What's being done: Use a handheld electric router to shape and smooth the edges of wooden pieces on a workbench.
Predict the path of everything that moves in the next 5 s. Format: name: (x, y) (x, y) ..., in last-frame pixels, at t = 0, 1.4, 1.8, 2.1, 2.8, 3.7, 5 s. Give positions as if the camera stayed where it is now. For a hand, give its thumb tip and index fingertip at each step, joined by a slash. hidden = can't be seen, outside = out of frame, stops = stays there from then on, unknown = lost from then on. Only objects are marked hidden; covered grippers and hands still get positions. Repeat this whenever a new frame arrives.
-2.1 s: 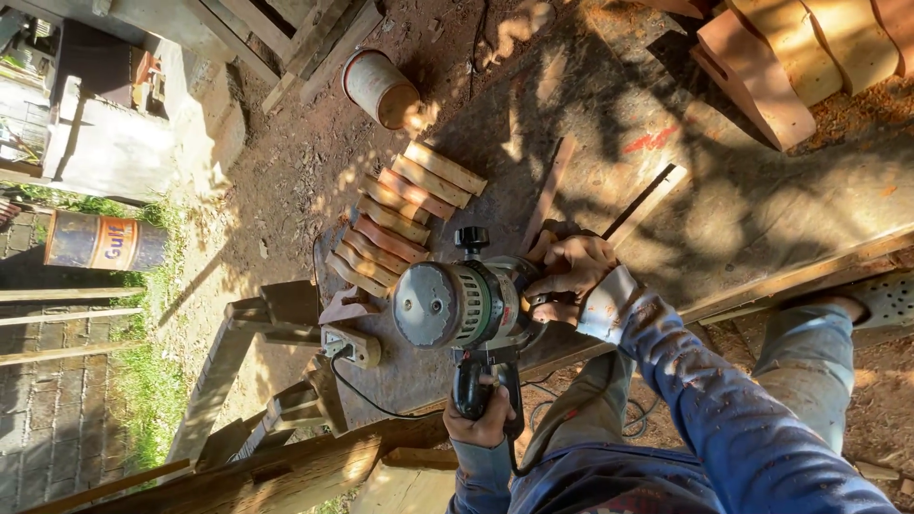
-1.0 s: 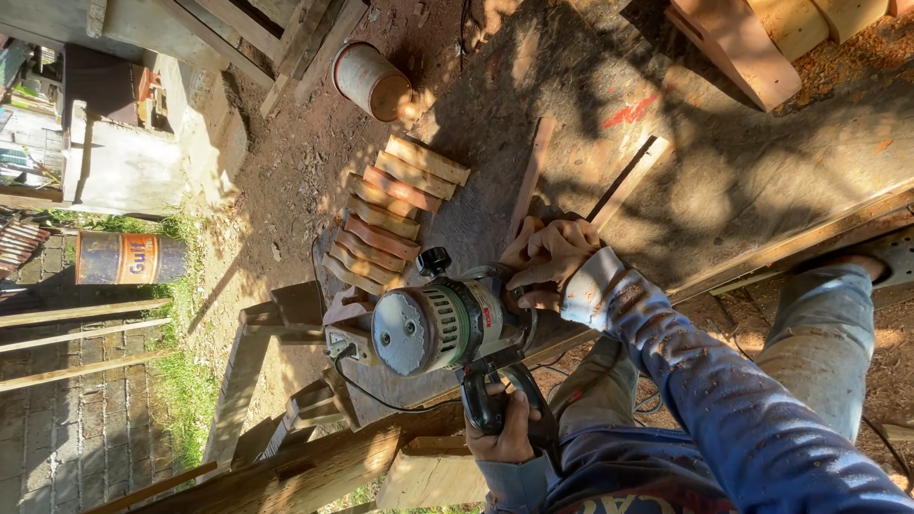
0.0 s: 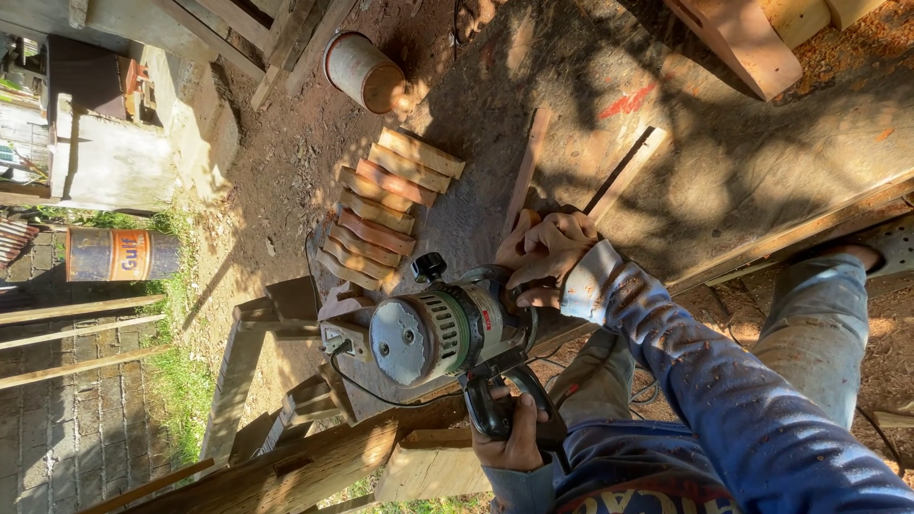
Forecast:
handheld electric router: (446, 333) (449, 270) (453, 253) (458, 245) (463, 235) stops
left hand: (527, 400)/(507, 390) (490, 358)/(478, 346) (482, 342)/(473, 329) (483, 336)/(472, 323) (487, 329)/(477, 314) stops
right hand: (520, 307)/(513, 281) (530, 272)/(524, 256) (530, 249)/(537, 254) (541, 258)/(537, 242) (547, 243)/(542, 239) (556, 236)/(555, 212) (558, 243)/(553, 221)

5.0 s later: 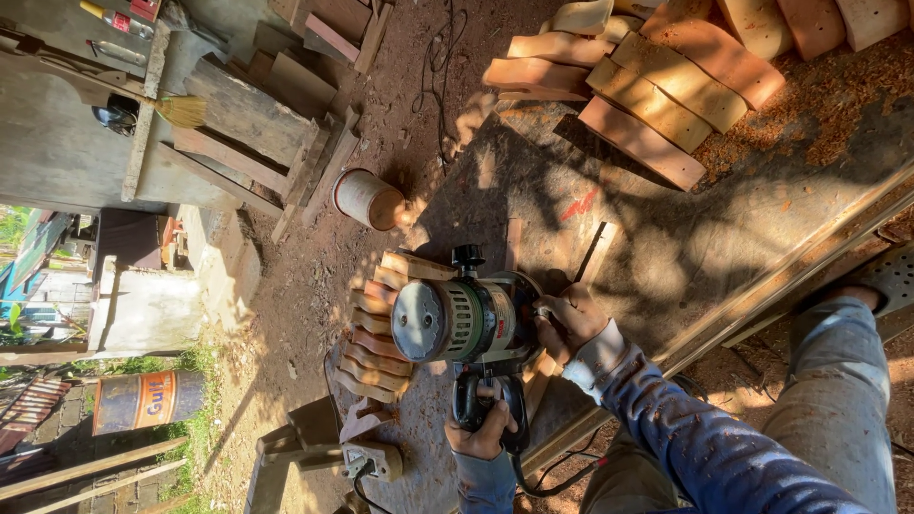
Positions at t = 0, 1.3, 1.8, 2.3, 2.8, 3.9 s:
handheld electric router: (463, 318) (456, 355) (460, 365) (459, 373) (455, 387) (462, 401)
left hand: (502, 407)/(490, 392) (510, 436)/(492, 423) (509, 451)/(488, 434) (511, 460)/(492, 445) (514, 473)/(499, 458) (521, 486)/(502, 467)
right hand: (543, 320)/(535, 301) (523, 332)/(551, 322) (522, 352)/(520, 342) (533, 343)/(536, 338) (549, 351)/(534, 350) (530, 341)/(529, 335)

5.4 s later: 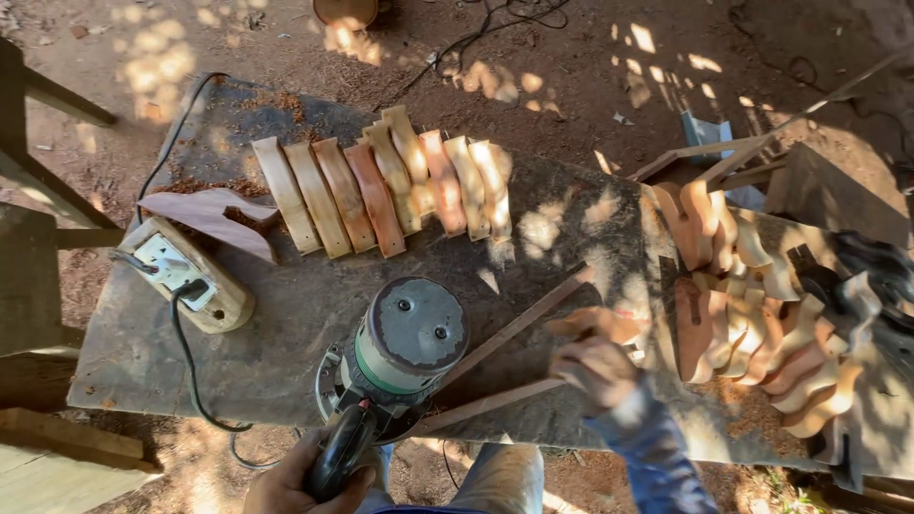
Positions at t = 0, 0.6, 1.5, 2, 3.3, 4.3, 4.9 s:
handheld electric router: (396, 357) (401, 352) (506, 318) (450, 294) (458, 288) (479, 272) (507, 277)
curved slotted wooden piece: (597, 326) (545, 370) (552, 359) (605, 343) hidden hidden hidden
left hand: (364, 488)/(347, 430) (387, 476)/(368, 425) (482, 420)/(470, 391) (420, 402)/(416, 384) (427, 399)/(427, 378) (428, 367)/(435, 349) (453, 365)/(462, 347)
right hand: (561, 378)/(566, 369) (541, 373)/(573, 346) (527, 379)/(558, 338) (577, 371)/(593, 346) (579, 371)/(585, 356) (574, 358)/(580, 363) (583, 364)/(578, 348)

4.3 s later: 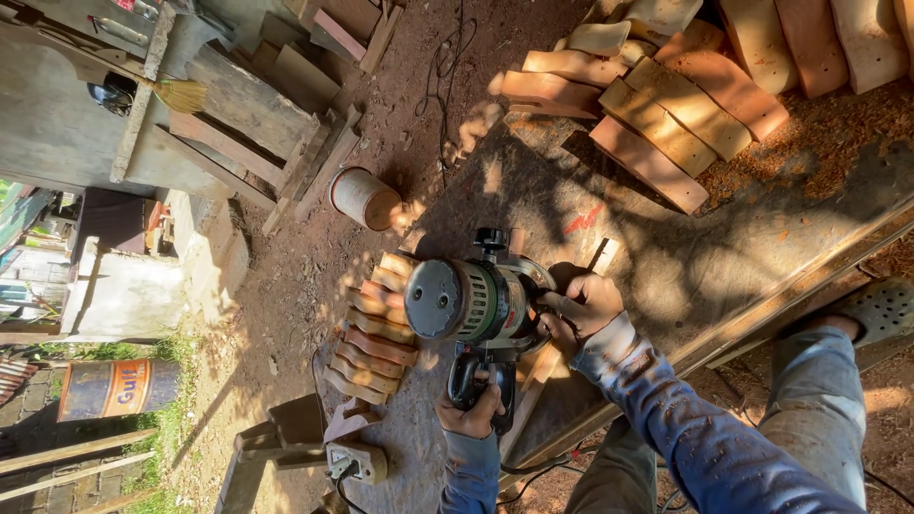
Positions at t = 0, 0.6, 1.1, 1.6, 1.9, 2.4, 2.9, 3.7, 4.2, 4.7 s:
handheld electric router: (471, 301) (486, 288) (491, 283) (495, 277) (497, 277) (499, 275) (500, 279) (489, 279) (479, 292) (468, 297)
left hand: (494, 390)/(484, 376) (502, 378)/(492, 362) (505, 376)/(495, 361) (505, 370)/(496, 353) (507, 369)/(497, 354) (506, 369)/(500, 350) (505, 371)/(500, 353) (501, 374)/(491, 354) (493, 382)/(484, 364) (482, 386)/(473, 370)
right hand: (544, 311)/(561, 307) (561, 307)/(560, 294) (577, 292)/(570, 301) (578, 301)/(575, 295) (581, 297)/(581, 306) (583, 294)/(584, 301) (585, 296)/(587, 304) (575, 293)/(577, 309) (563, 303)/(562, 307) (560, 318)/(552, 304)

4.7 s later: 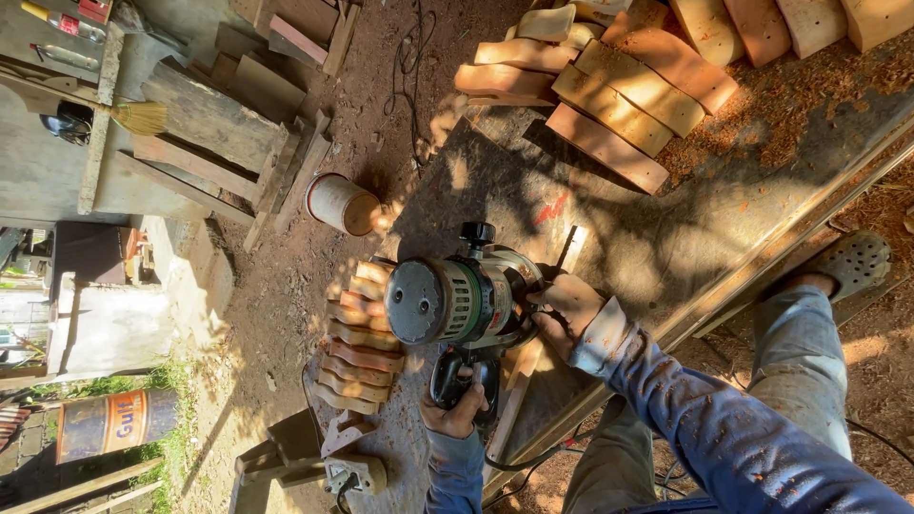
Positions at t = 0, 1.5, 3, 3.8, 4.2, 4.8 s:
handheld electric router: (453, 301) (437, 350) (430, 357) (405, 407) (412, 416) (409, 400)
curved slotted wooden piece: hidden (534, 301) (533, 306) (528, 345) (563, 348) (555, 388)
left hand: (476, 389)/(466, 374) (477, 432)/(458, 417) (484, 436)/(464, 420) (429, 498)/(415, 480) (428, 508)/(415, 488) (428, 484)/(413, 457)
right hand: (540, 314)/(532, 301) (523, 359)/(510, 326) (530, 363)/(504, 322) (544, 370)/(519, 310) (577, 377)/(548, 313) (562, 406)/(536, 379)

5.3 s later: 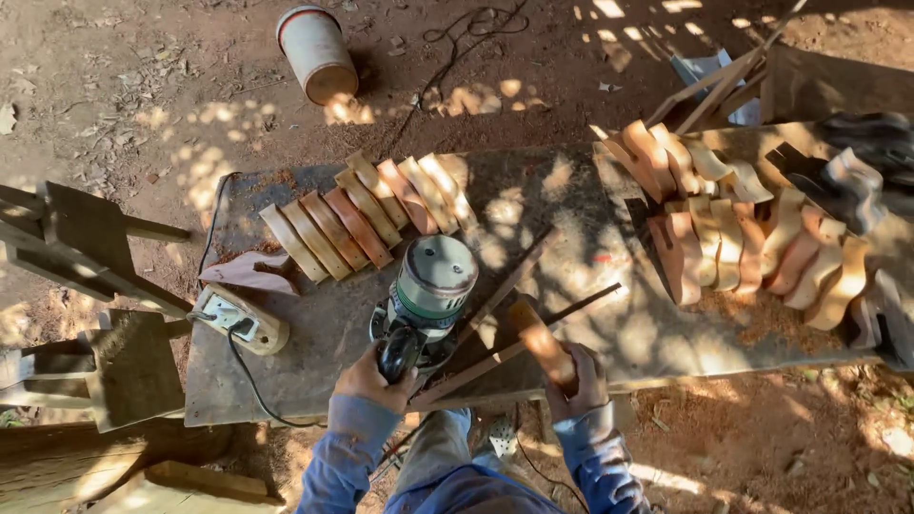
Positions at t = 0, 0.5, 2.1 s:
curved slotted wooden piece: (541, 341) (543, 328) (455, 213)
right hand: (545, 379)/(563, 344) (550, 331)/(537, 320) (600, 157)/(620, 109)

